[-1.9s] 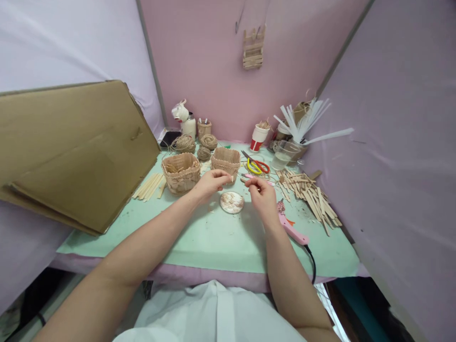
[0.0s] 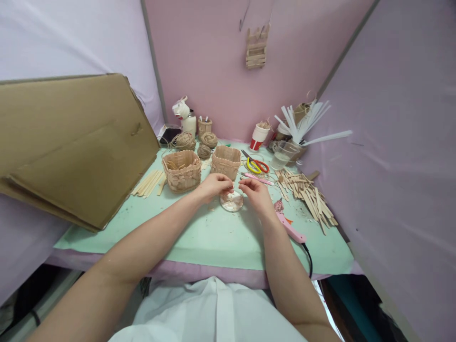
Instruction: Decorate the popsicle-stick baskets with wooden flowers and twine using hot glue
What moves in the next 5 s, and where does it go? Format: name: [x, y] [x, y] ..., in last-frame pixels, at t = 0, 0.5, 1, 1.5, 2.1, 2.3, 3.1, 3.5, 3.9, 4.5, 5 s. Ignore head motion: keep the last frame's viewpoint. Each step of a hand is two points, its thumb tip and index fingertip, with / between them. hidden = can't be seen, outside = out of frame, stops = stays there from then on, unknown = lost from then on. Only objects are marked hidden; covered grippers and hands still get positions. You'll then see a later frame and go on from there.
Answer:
right hand: [239, 185]/[239, 184] [238, 184]/[238, 184] [238, 185]/[238, 183] [239, 185]/[238, 184] [242, 181]/[239, 183] [239, 186]/[238, 189] [238, 189]/[237, 192] [249, 193]/[244, 195] [244, 198]/[240, 200] [241, 195]/[239, 199] [244, 189]/[237, 184]

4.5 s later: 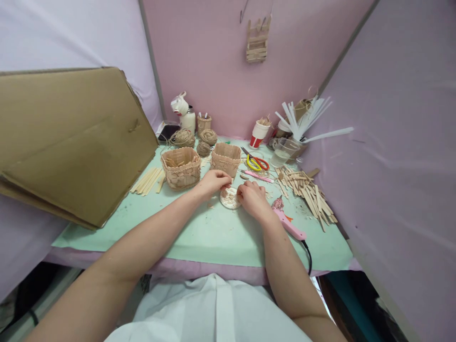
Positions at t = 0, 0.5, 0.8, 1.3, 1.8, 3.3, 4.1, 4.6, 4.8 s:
right hand: [241, 193]/[239, 197] [244, 187]/[237, 182] [239, 187]/[239, 180] [240, 184]/[243, 178] [241, 183]/[244, 178] [242, 199]/[238, 202] [235, 200]/[232, 205] [242, 177]/[240, 180] [241, 174]/[240, 177]

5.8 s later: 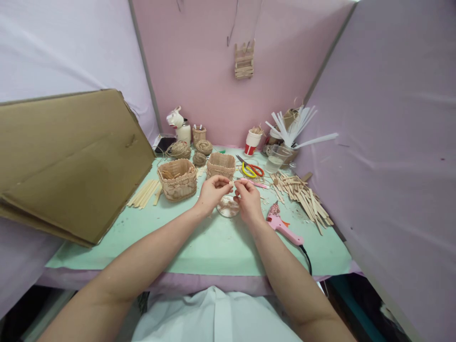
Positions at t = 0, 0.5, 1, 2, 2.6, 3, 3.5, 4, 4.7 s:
pink hot glue gun: [279, 225] [279, 225] [279, 225] [279, 225] [278, 222] [280, 205] [265, 202] stops
small wooden petal: [235, 184] [235, 185] [235, 186] [247, 231] [245, 238] stops
right hand: [236, 182]/[235, 183] [234, 183]/[236, 186] [235, 184]/[236, 187] [252, 228]/[250, 235] [278, 229]/[286, 224] [277, 212]/[276, 210] [267, 204]/[254, 212] stops

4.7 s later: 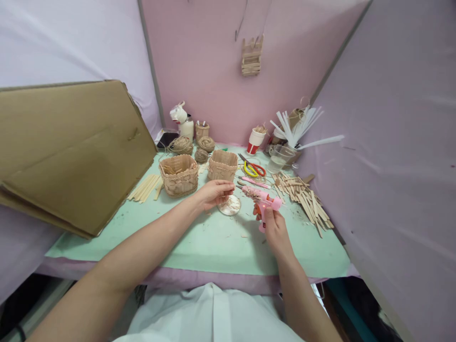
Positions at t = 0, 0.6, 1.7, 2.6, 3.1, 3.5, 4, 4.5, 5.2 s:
pink hot glue gun: [264, 201] [264, 202] [262, 202] [280, 215] [283, 222] stops
small wooden petal: [244, 237] [244, 237] [244, 237] [244, 237] [242, 232] [239, 185] [236, 187] stops
right hand: [267, 204]/[255, 213] [267, 204]/[255, 213] [266, 205]/[255, 215] [271, 221]/[267, 221] [248, 230]/[244, 235] [240, 185]/[239, 185] [238, 187]/[236, 187] stops

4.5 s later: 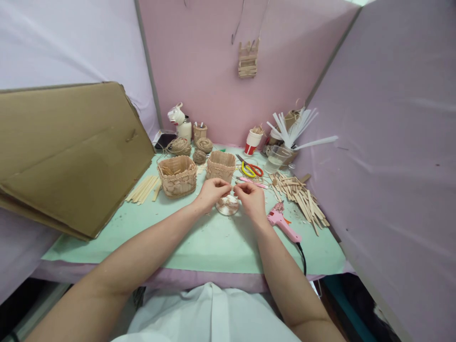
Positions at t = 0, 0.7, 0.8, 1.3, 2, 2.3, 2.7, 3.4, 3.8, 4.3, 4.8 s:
small wooden flower: [232, 188] [232, 189] [233, 189] [233, 190] [234, 190] [234, 191] [234, 191] [230, 190] [230, 194] [228, 185] [211, 183]
left hand: [233, 187]/[231, 188] [234, 190]/[233, 190] [233, 190]/[233, 190] [234, 191]/[234, 191] [237, 187]/[234, 189] [236, 189]/[234, 192] [236, 189]/[235, 192] [229, 190]/[230, 191] [228, 194]/[229, 196] [230, 183]/[226, 185] [221, 182]/[209, 186]
right hand: [236, 188]/[233, 188] [235, 189]/[234, 189] [235, 189]/[234, 190] [236, 190]/[234, 191] [237, 189]/[235, 192] [236, 190]/[235, 193] [237, 192]/[236, 195] [235, 196]/[234, 199] [233, 196]/[232, 199] [241, 186]/[239, 188] [237, 188]/[235, 190]

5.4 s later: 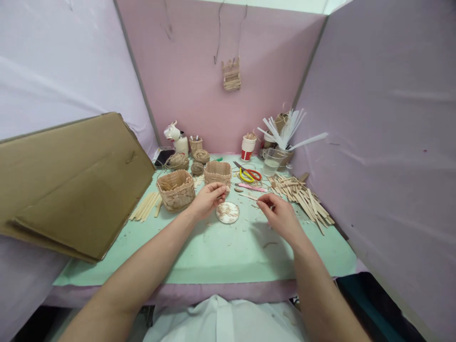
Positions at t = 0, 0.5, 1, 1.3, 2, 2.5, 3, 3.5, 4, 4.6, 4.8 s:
pink hot glue gun: [280, 224] [280, 224] [280, 224] [280, 224] [280, 224] [279, 221] [278, 219] [274, 211] [267, 218] stops
small wooden flower: [226, 189] [229, 200] [233, 206] [237, 198] [238, 199] [230, 196] [226, 199] [224, 217] [229, 224] stops
left hand: [228, 187]/[226, 190] [233, 197]/[230, 200] [235, 204]/[231, 207] [238, 199]/[236, 198] [238, 198]/[236, 201] [234, 194]/[228, 199] [225, 201]/[226, 200] [219, 222]/[225, 219] [222, 230]/[230, 229] stops
right hand: [258, 202]/[258, 205] [265, 210]/[263, 209] [239, 207]/[235, 209] [245, 196]/[246, 198] [245, 197]/[242, 197] [279, 222]/[283, 224] [276, 225]/[284, 226] [277, 212]/[265, 222] [270, 220]/[269, 236] stops

